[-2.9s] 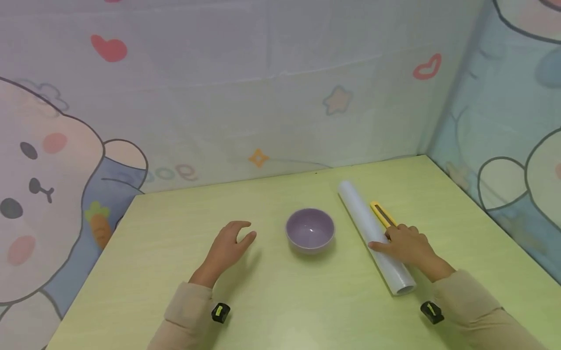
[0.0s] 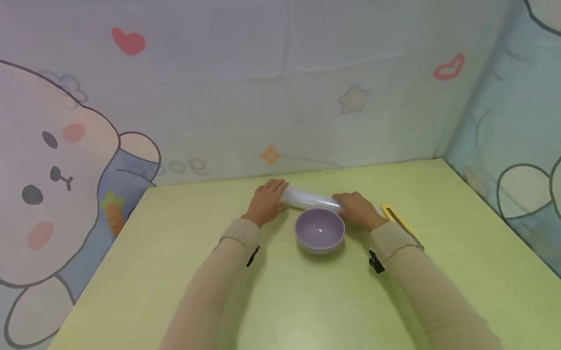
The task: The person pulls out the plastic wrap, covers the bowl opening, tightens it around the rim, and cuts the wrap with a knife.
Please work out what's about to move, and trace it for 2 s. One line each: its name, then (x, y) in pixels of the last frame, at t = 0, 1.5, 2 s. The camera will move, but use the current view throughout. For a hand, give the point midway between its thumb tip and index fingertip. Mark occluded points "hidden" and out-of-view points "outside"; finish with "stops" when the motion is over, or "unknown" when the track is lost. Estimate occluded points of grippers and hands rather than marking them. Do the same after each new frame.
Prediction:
left hand: (285, 194) (279, 204) (276, 202)
right hand: (328, 208) (341, 198) (341, 198)

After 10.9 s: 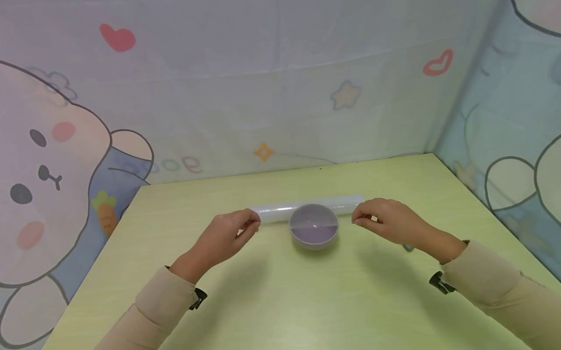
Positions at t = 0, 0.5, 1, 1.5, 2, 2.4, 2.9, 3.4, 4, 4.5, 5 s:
left hand: (258, 224) (263, 245) (268, 249) (273, 244) (274, 244) (274, 241) (276, 236) (281, 230) (286, 227) (293, 228) (298, 228)
right hand: (348, 220) (348, 242) (344, 247) (343, 244) (338, 241) (335, 236) (332, 235) (331, 235) (329, 231) (330, 225) (327, 216)

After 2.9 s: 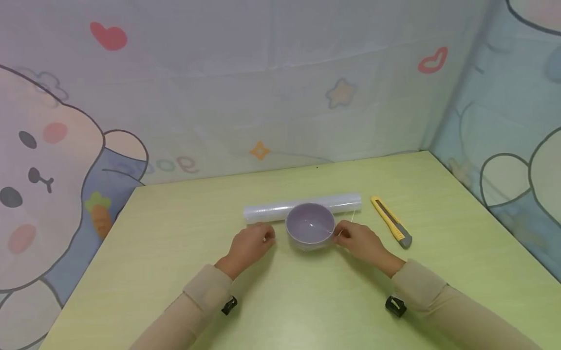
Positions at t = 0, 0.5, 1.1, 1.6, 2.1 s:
left hand: (273, 236) (278, 230) (283, 227) (289, 227) (295, 227)
right hand: (329, 234) (328, 234) (326, 230) (327, 224) (324, 215)

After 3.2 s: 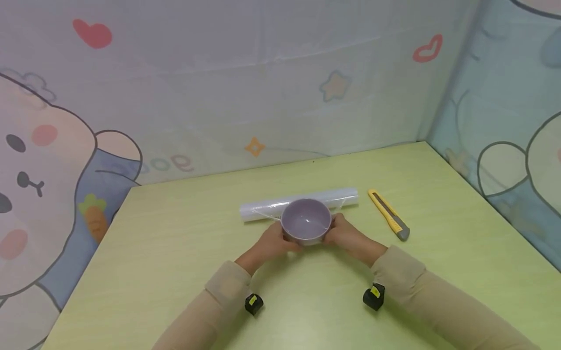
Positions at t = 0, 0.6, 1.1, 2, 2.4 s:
left hand: (298, 230) (293, 230) (294, 232) (289, 241) (290, 243)

